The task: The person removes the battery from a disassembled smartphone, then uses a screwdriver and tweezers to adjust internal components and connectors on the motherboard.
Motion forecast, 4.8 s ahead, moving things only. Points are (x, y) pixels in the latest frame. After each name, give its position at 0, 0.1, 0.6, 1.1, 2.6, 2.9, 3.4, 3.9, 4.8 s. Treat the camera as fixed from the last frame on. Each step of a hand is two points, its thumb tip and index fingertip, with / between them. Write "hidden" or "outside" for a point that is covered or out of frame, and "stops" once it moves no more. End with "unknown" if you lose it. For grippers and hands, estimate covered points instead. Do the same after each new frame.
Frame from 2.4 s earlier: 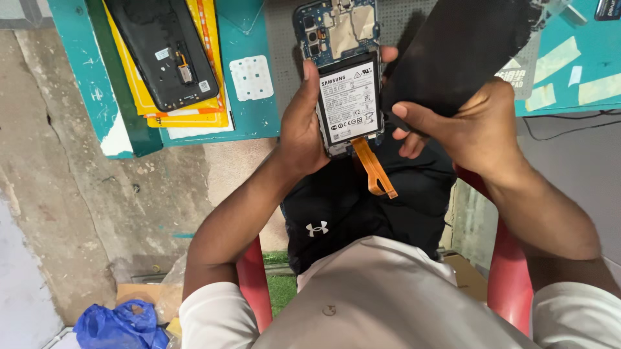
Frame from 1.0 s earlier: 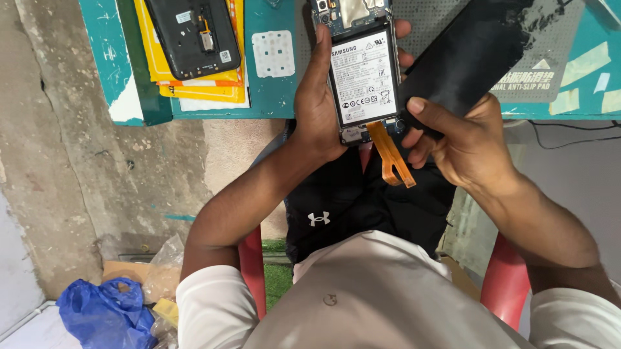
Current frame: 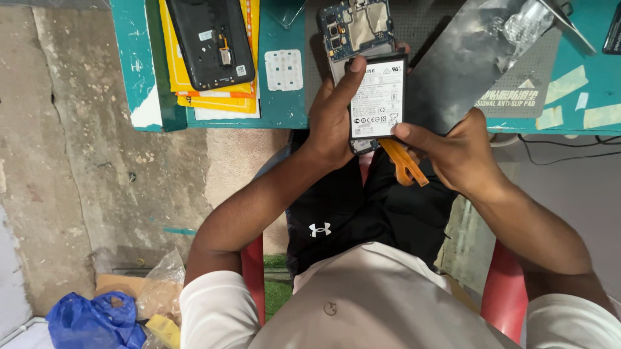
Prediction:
opened smartphone chassis with orange flex cable: (363, 76) (364, 73) (364, 77) (367, 83) (353, 73) (356, 72) (371, 71) (382, 70) (429, 64)
Samsung battery with white label: (376, 98) (379, 96) (458, 34) outside outside stops
black plastic sheet: (468, 63) (473, 59) (556, 22) hidden outside outside outside stops
small camera module: (337, 43) (338, 42) (337, 42) (340, 51) (325, 40) (325, 41) (342, 42) (337, 64) (390, 95)
small camera module: (334, 31) (336, 30) (335, 30) (338, 38) (323, 27) (324, 29) (339, 29) (328, 58) (381, 95)
left hand: (356, 62)/(396, 56) (355, 63)/(395, 61) (336, 55)/(394, 53) (339, 71)/(401, 63) (300, 49)/(377, 24) (305, 52)/(375, 20) (318, 52)/(390, 25) (350, 85)/(354, 17) (374, 120)/(360, 30)
right hand: (401, 126)/(401, 111) (403, 122)/(404, 121) (491, 61)/(475, 84) outside outside outside outside (407, 177)/(518, 61) (460, 98)/outside

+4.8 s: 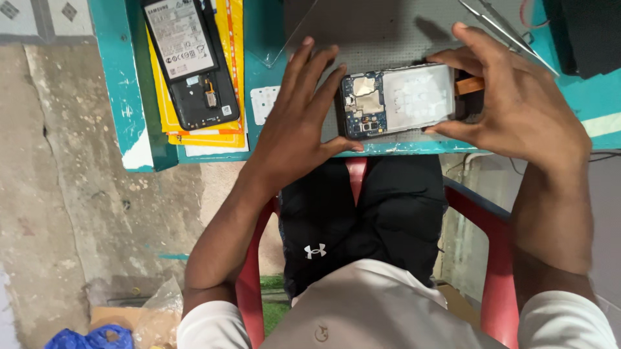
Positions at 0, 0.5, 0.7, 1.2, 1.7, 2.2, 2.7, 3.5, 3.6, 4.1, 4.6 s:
opened smartphone chassis with orange flex cable: (408, 100) (398, 79) (391, 76) stops
small camera module: (374, 126) (365, 102) (360, 95) stops
small camera module: (366, 127) (357, 102) (352, 94) stops
left hand: (360, 150)/(343, 70) (357, 118)/(335, 58) (350, 107)/(332, 56) (347, 108)/(334, 68) (351, 108)/(337, 68) stops
right hand: (438, 128)/(463, 27) (423, 122)/(455, 26) (415, 121)/(433, 48) (362, 112)/(367, 75) (351, 114)/(365, 86) (358, 107)/(370, 80) (356, 106)/(370, 83) (357, 105)/(371, 83) (357, 106)/(372, 84) (360, 104)/(372, 82) (361, 101)/(373, 85)

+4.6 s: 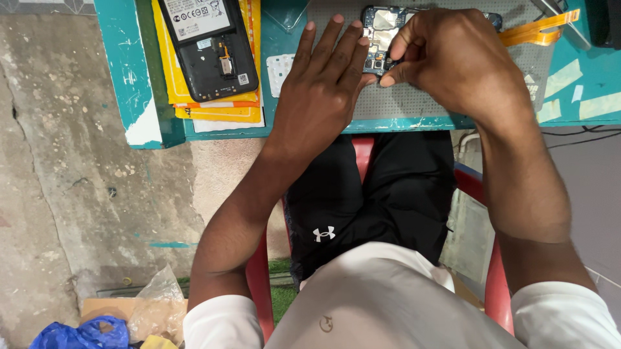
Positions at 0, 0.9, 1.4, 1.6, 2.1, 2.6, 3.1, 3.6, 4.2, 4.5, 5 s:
small camera module: (387, 65) (387, 66) (416, 66) (473, 88) (523, 73) (523, 75) stops
right hand: (387, 73)/(401, 56) (388, 74)/(406, 67) (423, 65)/(433, 52) (483, 88)/(491, 75) (526, 73)/(533, 61) (486, 85)/(494, 74) (391, 69)/(392, 49) (393, 68)/(392, 50) (390, 66)/(389, 49) stops

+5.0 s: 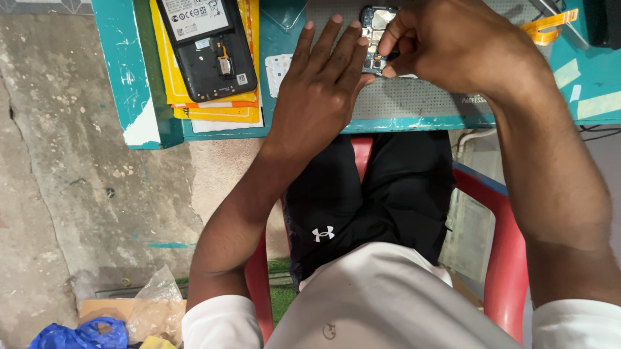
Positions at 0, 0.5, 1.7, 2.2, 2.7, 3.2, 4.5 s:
small camera module: (376, 64) (376, 64) (379, 65) (376, 68) (476, 97) (486, 91) (492, 82)
right hand: (392, 70)/(390, 50) (394, 69)/(390, 53) (385, 76)/(379, 58) (382, 68)/(383, 62) (488, 97)/(491, 87) (497, 90)/(494, 84) (510, 71)/(525, 70)

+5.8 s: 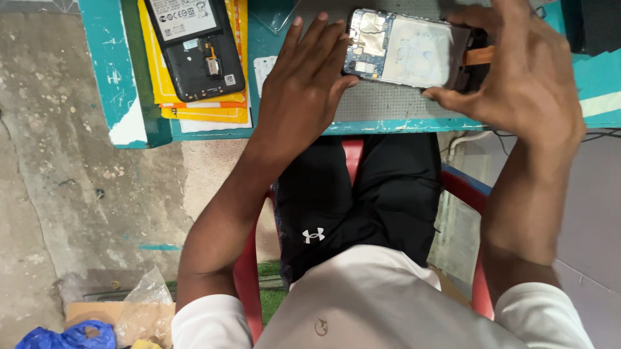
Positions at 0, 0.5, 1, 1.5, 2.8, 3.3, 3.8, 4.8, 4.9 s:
opened smartphone chassis with orange flex cable: (414, 52) (388, 57) (359, 78) (370, 83) (356, 80) (358, 86) (357, 86) (361, 90) (361, 90)
left hand: (357, 82)/(344, 39) (361, 89)/(353, 42) (353, 79)/(353, 56) (389, 138)/(372, 63) (376, 98)/(354, 70) (377, 99)/(356, 66) (375, 99)/(351, 61) (371, 96)/(355, 59) (371, 96)/(356, 60)
right hand: (435, 90)/outside (388, 114)/(493, 44) (430, 140)/(446, 111) (385, 124)/(407, 114) (405, 151)/(414, 117) (406, 147)/(415, 121) (413, 133)/(425, 117) (415, 132)/(423, 123) (415, 133)/(424, 124)

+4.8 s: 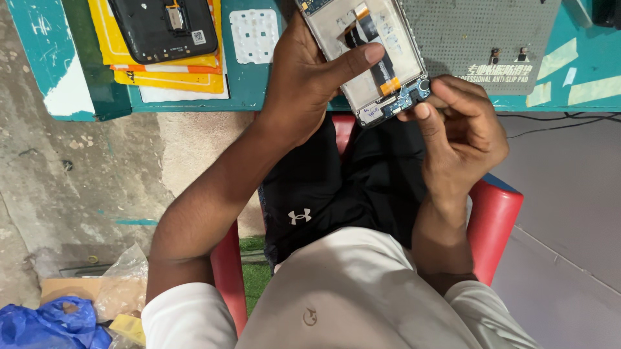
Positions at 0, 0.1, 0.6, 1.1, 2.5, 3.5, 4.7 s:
left hand: (375, 52)/(358, 5) (374, 54)/(358, 7) (387, 81)/(359, 5) (385, 86)/(356, 16) (387, 77)/(358, 11) (388, 79)/(356, 18) (385, 79)/(357, 17)
right hand: (422, 102)/(434, 91) (423, 103)/(434, 92) (420, 104)/(434, 95) (418, 103)/(436, 91) (388, 114)/(411, 93) (384, 106)/(432, 71) (383, 112)/(430, 73)

